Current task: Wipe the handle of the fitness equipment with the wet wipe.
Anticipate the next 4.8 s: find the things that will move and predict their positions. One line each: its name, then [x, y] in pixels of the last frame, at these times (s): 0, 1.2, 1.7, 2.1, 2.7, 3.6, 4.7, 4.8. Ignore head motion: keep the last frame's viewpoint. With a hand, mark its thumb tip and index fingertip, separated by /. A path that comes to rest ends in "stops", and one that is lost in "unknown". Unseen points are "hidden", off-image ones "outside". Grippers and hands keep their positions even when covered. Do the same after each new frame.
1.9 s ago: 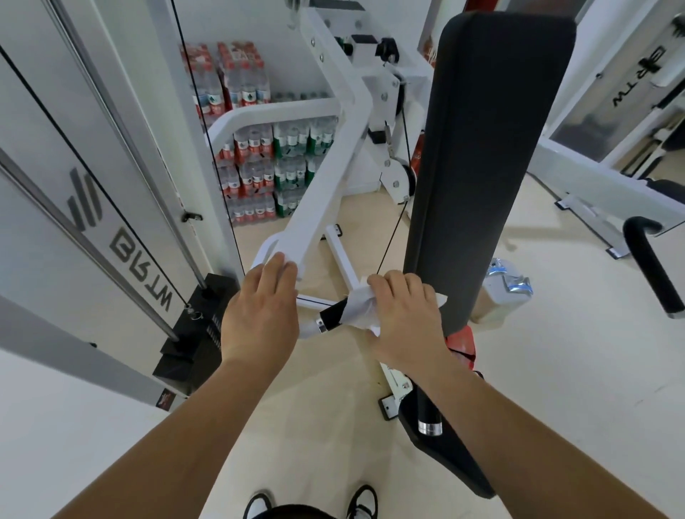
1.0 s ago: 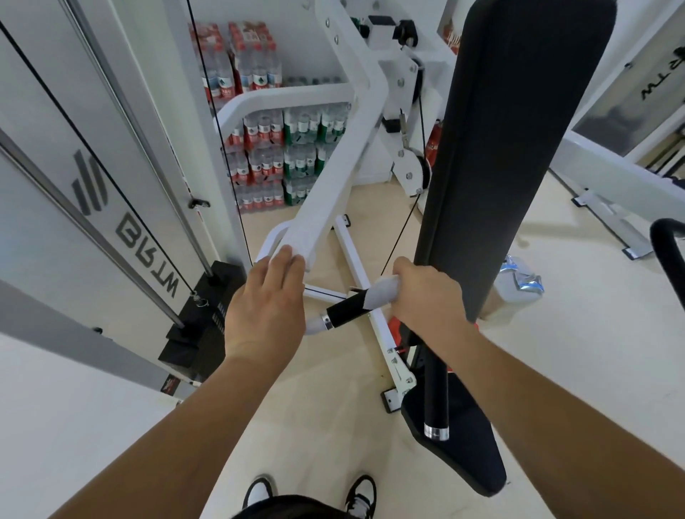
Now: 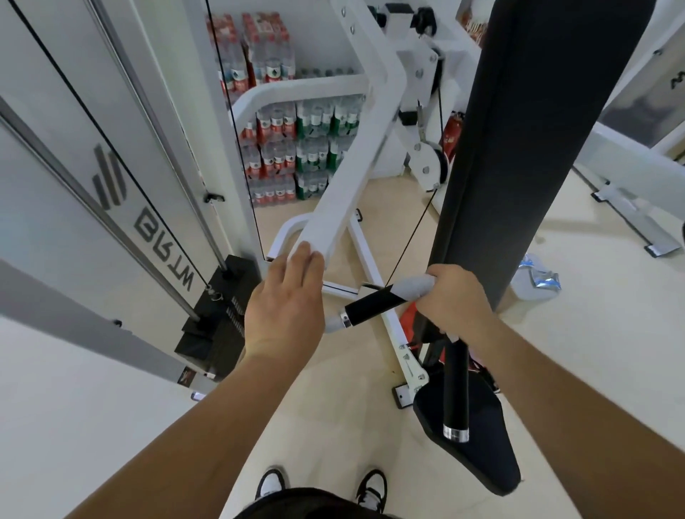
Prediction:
white wet wipe: [415, 287] [446, 310] [455, 314] [451, 347] [451, 387] [448, 352] [450, 382] [450, 376]
right hand: [427, 299]/[426, 294] [439, 333]/[454, 328] [423, 321]/[434, 335] [416, 358]/[433, 376] [413, 392]/[436, 407] [436, 342]/[450, 348] [429, 383]/[442, 397] [429, 377]/[439, 392]

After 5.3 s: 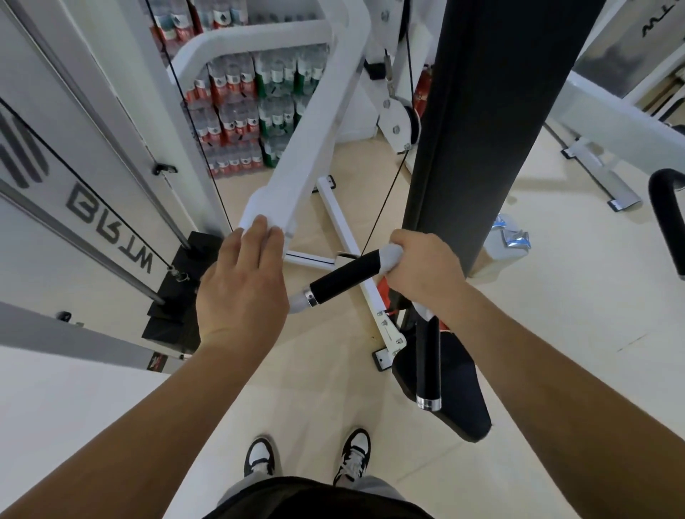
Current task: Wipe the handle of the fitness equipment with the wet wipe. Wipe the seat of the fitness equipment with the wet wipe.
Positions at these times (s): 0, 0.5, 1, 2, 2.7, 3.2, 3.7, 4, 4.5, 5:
white wet wipe: [393, 258] [394, 257] [396, 256] [429, 455] outside outside [548, 450] [500, 413] [462, 403] [450, 394]
left hand: [267, 273]/[265, 234] [266, 276]/[267, 236] [268, 267]/[270, 230] [385, 431]/[405, 416] outside outside [522, 428]/[523, 428] [495, 412]/[491, 411] [497, 409]/[494, 409] [493, 405]/[492, 407]
right hand: [393, 268]/[391, 262] [312, 286]/[309, 295] [387, 266]/[394, 263] [410, 461]/[411, 461] outside outside/[662, 516] [570, 449]/[560, 446] [506, 412]/[498, 410] [472, 386]/[455, 394] [450, 396]/[448, 398]

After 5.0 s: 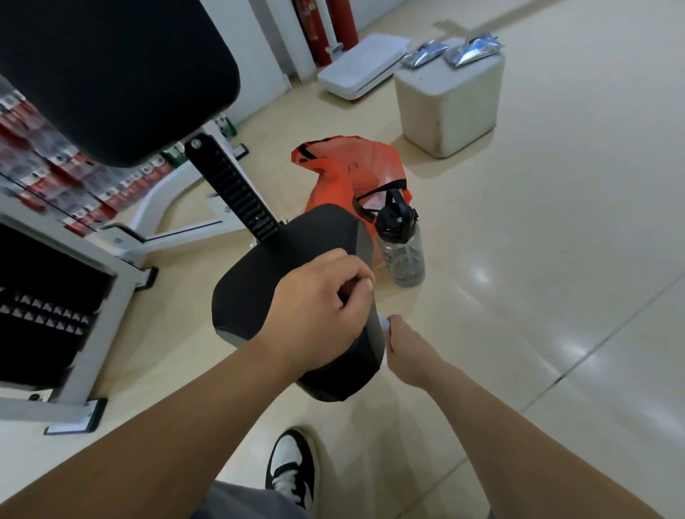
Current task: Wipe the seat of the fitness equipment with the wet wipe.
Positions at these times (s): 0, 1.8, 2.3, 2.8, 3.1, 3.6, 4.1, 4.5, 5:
white wet wipe: [384, 326] hidden hidden hidden hidden [388, 327] [414, 337] [356, 220] hidden
left hand: [363, 277]/[370, 286] [364, 277]/[371, 287] [364, 275]/[373, 284] [364, 276]/[374, 284] [363, 275]/[373, 285] [364, 277]/[374, 284] [363, 268]/[366, 283] [146, 471]/[230, 449] unknown
right hand: [383, 330]/[388, 338] [359, 321]/[364, 314] [366, 322]/[377, 328] [355, 309]/[357, 316] [359, 317]/[365, 324] [385, 345]/[389, 337] [425, 294]/[422, 321] [405, 95]/[351, 126] unknown

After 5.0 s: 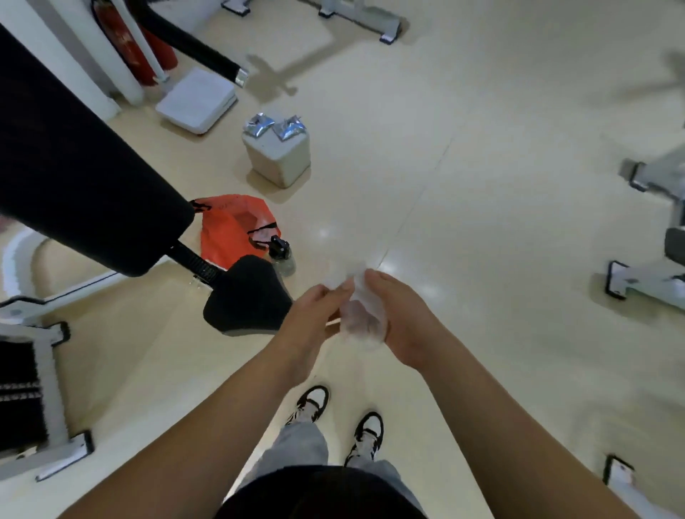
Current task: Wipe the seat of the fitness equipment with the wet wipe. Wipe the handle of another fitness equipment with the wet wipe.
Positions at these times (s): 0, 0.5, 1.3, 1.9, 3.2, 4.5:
white wet wipe: [362, 310] outside outside hidden hidden hidden
left hand: [350, 282]/[351, 300] [648, 512]/[617, 500] unknown
right hand: [364, 271]/[349, 280] [657, 508]/[609, 490] outside unknown

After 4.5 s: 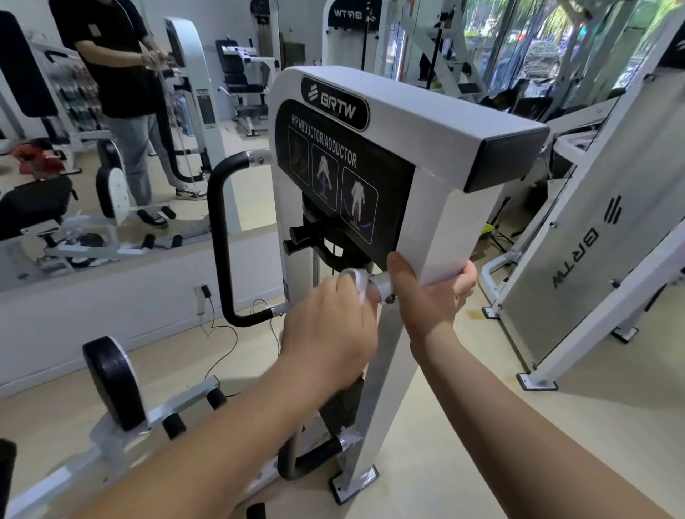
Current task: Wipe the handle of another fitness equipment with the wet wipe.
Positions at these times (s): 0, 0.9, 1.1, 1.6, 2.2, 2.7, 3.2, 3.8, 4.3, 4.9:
white wet wipe: [358, 281] [351, 271] [339, 298] [366, 269] [346, 292] [368, 285] [340, 321] [339, 312] [329, 317] [326, 319]
left hand: [365, 287]/[352, 303] [359, 269]/[352, 293] [346, 337]/[329, 301] [373, 270]/[361, 282] [353, 341]/[337, 297] [355, 342]/[346, 303] [372, 330]/[366, 323] [353, 339]/[362, 327] [335, 361]/[335, 342] [333, 356]/[328, 345]
right hand: [393, 257]/[457, 254] [393, 256]/[455, 254] [395, 257]/[453, 256] [394, 257]/[457, 253] [394, 258]/[454, 256] [395, 258]/[455, 254] [396, 259]/[455, 254] [394, 257]/[455, 254] [377, 315]/[406, 276] [374, 307]/[369, 268]

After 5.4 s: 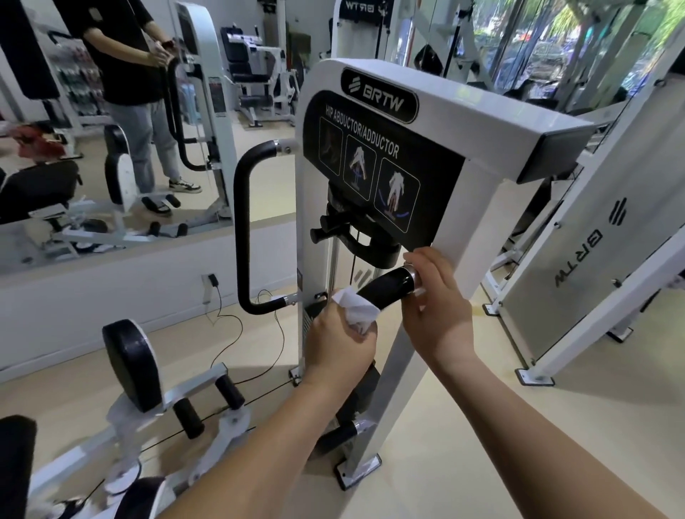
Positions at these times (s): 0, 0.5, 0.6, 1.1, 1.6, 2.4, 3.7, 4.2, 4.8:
white wet wipe: [355, 308] [322, 297] [298, 277] [346, 361] [359, 341] [345, 378] [337, 388] [329, 327] [316, 352]
left hand: [376, 320]/[353, 288] [299, 283]/[316, 301] [296, 268]/[308, 287] [344, 352]/[350, 362] [336, 297]/[370, 316] [322, 331]/[346, 349] [313, 337]/[337, 346] [322, 329]/[344, 319] [317, 364]/[335, 385]
right hand: [413, 299]/[406, 258] [411, 297]/[406, 258] [409, 295]/[405, 258] [414, 297]/[407, 257] [415, 296]/[407, 257] [396, 313]/[387, 320] [334, 309]/[341, 316] [413, 327]/[369, 341] [382, 365]/[368, 371]

